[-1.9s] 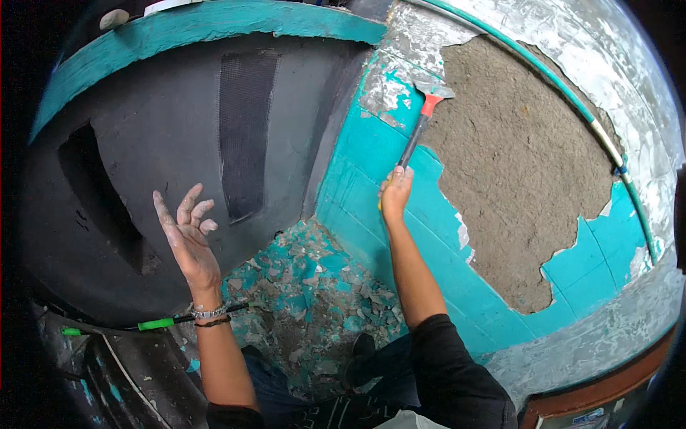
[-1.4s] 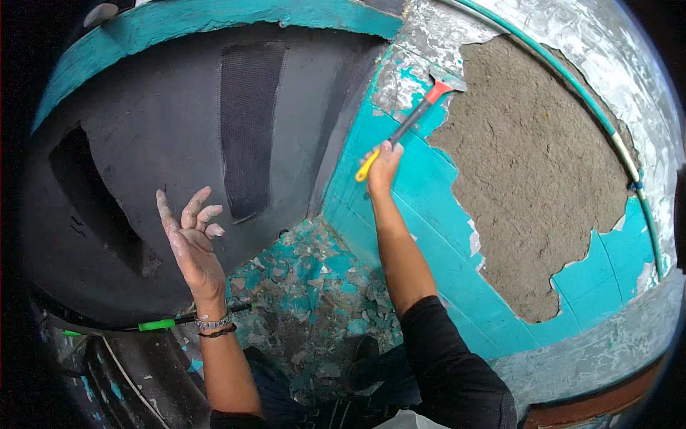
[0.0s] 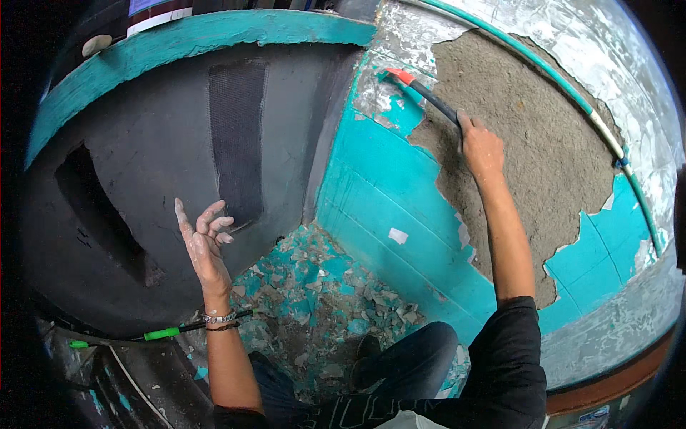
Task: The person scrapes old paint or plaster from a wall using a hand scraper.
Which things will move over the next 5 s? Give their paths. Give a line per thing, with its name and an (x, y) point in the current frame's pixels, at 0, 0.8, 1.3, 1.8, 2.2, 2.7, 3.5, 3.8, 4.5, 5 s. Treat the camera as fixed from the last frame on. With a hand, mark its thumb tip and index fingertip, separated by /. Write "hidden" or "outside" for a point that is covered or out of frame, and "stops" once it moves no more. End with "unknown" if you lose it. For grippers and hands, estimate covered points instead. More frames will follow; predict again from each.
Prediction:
long scraper with red neck and yellow grip: (437, 103) (479, 143) (461, 126) (466, 123) (414, 121) (445, 108) (419, 106) (413, 90) (404, 99) (407, 99)
right hand: (466, 133)/(462, 114) (493, 186)/(498, 169) (470, 162)/(474, 153) (480, 156)/(483, 148) (435, 153)/(436, 143) (457, 137)/(459, 130) (425, 134)/(426, 126) (424, 115)/(427, 109) (407, 119)/(407, 122) (418, 121)/(416, 101)

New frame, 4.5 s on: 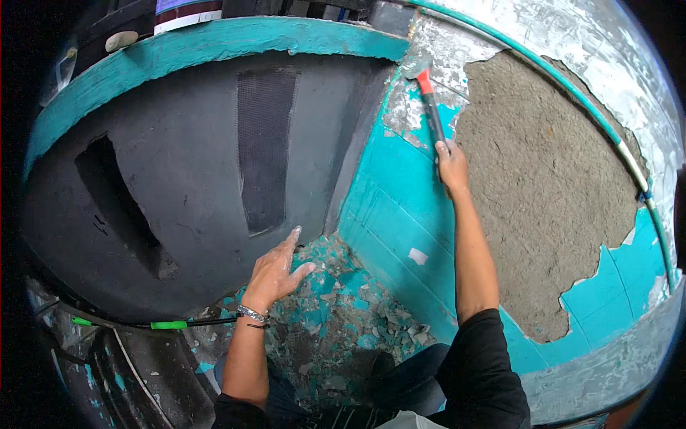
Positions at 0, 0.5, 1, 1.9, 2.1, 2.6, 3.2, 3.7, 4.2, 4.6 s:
long scraper with red neck and yellow grip: (434, 118) (438, 119) (421, 112) (427, 122) (421, 110) (425, 98) (421, 130) (422, 136) (424, 134) (426, 127)
left hand: (313, 267)/(295, 228) (315, 271)/(298, 234) (314, 278)/(298, 240) (315, 282)/(301, 244) (316, 285)/(303, 248) (321, 287)/(308, 249) stops
right hand: (437, 139)/(436, 142) (448, 142)/(446, 122) (435, 130)/(433, 118) (438, 141)/(432, 121) (438, 126)/(436, 122) (444, 107)/(444, 103) (436, 137)/(436, 134) (431, 150)/(432, 137) (432, 147)/(435, 136) (435, 141)/(437, 128)

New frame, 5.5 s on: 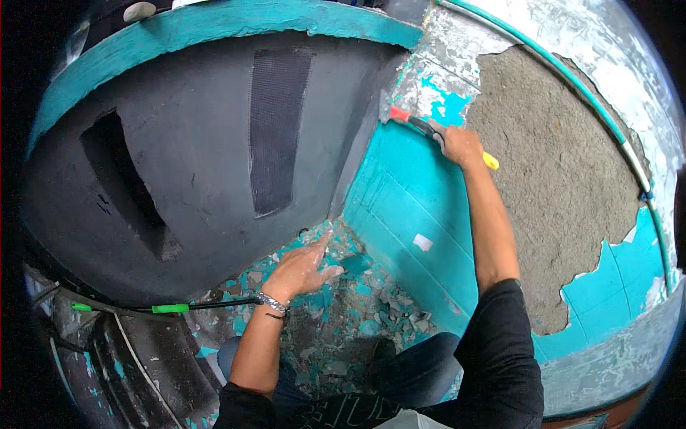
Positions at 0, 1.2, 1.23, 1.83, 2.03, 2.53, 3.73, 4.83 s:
long scraper with red neck and yellow grip: (427, 129) (403, 158) (406, 152) (431, 104) (432, 99) (427, 132) (393, 232) (362, 282)
left hand: (337, 271)/(326, 232) (330, 270)/(319, 233) (330, 269)/(319, 233) (344, 268)/(333, 234) (344, 271)/(335, 238) (338, 270)/(330, 236) (387, 306)/(379, 279) (350, 338)/(342, 323)
right hand: (440, 137)/(438, 124) (398, 170)/(395, 178) (403, 162)/(399, 170) (437, 116)/(439, 102) (436, 112)/(439, 96) (431, 145)/(430, 127) (393, 249)/(386, 240) (453, 242)/(454, 232)

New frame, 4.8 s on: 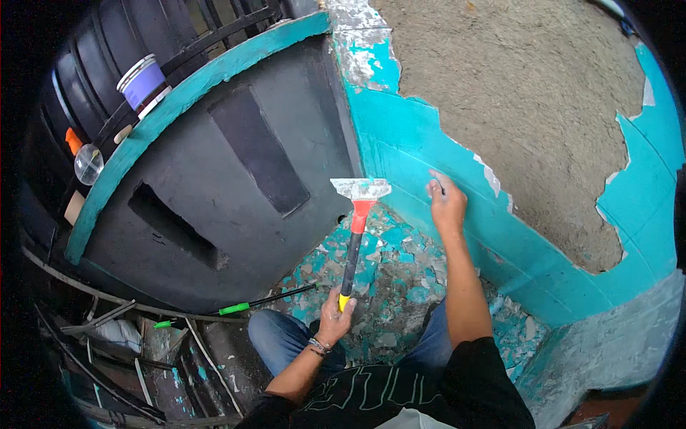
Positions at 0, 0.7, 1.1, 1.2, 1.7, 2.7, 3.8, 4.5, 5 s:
long scraper with red neck and yellow grip: (355, 245) (360, 198) (374, 157) (374, 149) (378, 136) (380, 107) (363, 103) (356, 82) (357, 67)
left hand: (352, 299)/(344, 286) (368, 258)/(363, 247) (369, 206)/(366, 202) (371, 196)/(369, 193) (374, 172)/(368, 168) (386, 135)/(384, 135) (367, 125)/(372, 133) (367, 93)/(377, 102) (365, 67)/(374, 75)
right hand: (428, 182)/(430, 172) (350, 233)/(350, 231) (362, 215)/(376, 195) (371, 216)/(386, 189) (411, 228)/(420, 200) (402, 234)/(409, 204) (398, 246)/(401, 217) (399, 249)/(400, 222) (398, 251)/(399, 225)

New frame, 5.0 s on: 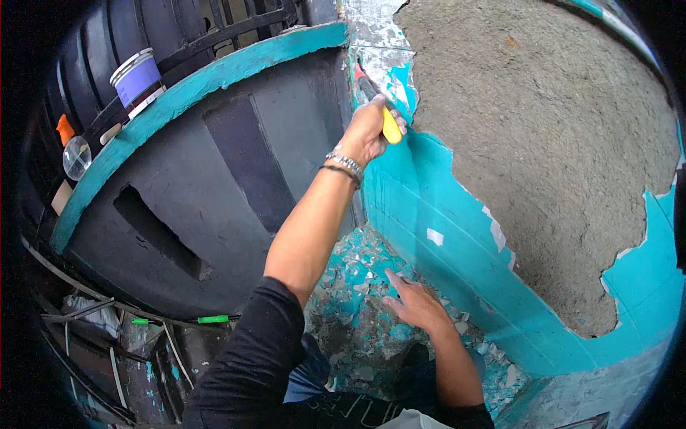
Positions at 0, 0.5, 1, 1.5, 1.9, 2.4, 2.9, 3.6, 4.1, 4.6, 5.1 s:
long scraper with red neck and yellow grip: (370, 92) (363, 88) (371, 108) (383, 149) (384, 157) (395, 158) (391, 122) (393, 155) (391, 112) (390, 197) (420, 177)
left hand: (379, 93)/(387, 104) (372, 92)/(383, 102) (382, 118)/(390, 132) (386, 184)/(382, 186) (386, 196)/(378, 192) (397, 197)/(390, 191) (399, 148)/(400, 155) (399, 194)/(393, 193) (400, 152)/(394, 155) (399, 231)/(402, 234) (357, 273)/(360, 247)
right hand: (387, 299)/(392, 271) (385, 301)/(389, 273) (384, 303)/(388, 274) (389, 306)/(393, 279) (386, 305)/(391, 279) (387, 307)/(392, 281) (387, 306)/(392, 279) (387, 307)/(391, 281) (388, 305)/(392, 279) (392, 274)/(406, 237) (416, 243)/(434, 226)

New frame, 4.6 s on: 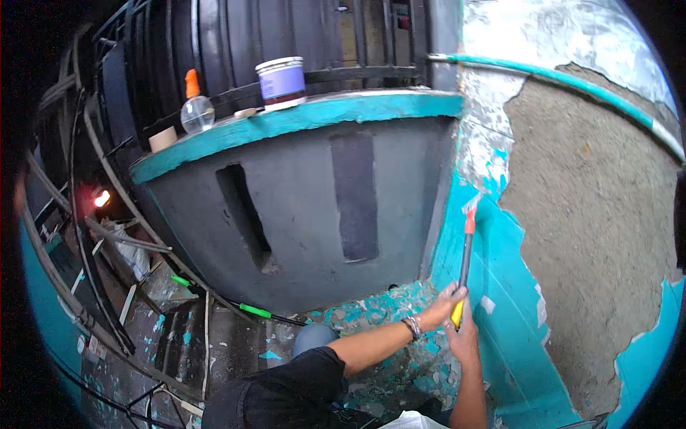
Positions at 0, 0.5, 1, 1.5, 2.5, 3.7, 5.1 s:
long scraper with red neck and yellow grip: (466, 257) (494, 247) (486, 234) (488, 239) (501, 212) (497, 216) (478, 208)
left hand: (464, 287)/(465, 292) (420, 312)/(427, 293) (352, 298)/(349, 292) (372, 291)/(375, 283) (360, 422)/(374, 423) (373, 319)/(373, 306) (375, 324)/(378, 310)
right hand: (448, 321)/(469, 294) (475, 301)/(493, 291) (472, 283)/(485, 277) (474, 286)/(488, 278) (497, 262)/(506, 240) (504, 259)/(509, 238) (493, 245)/(493, 223)

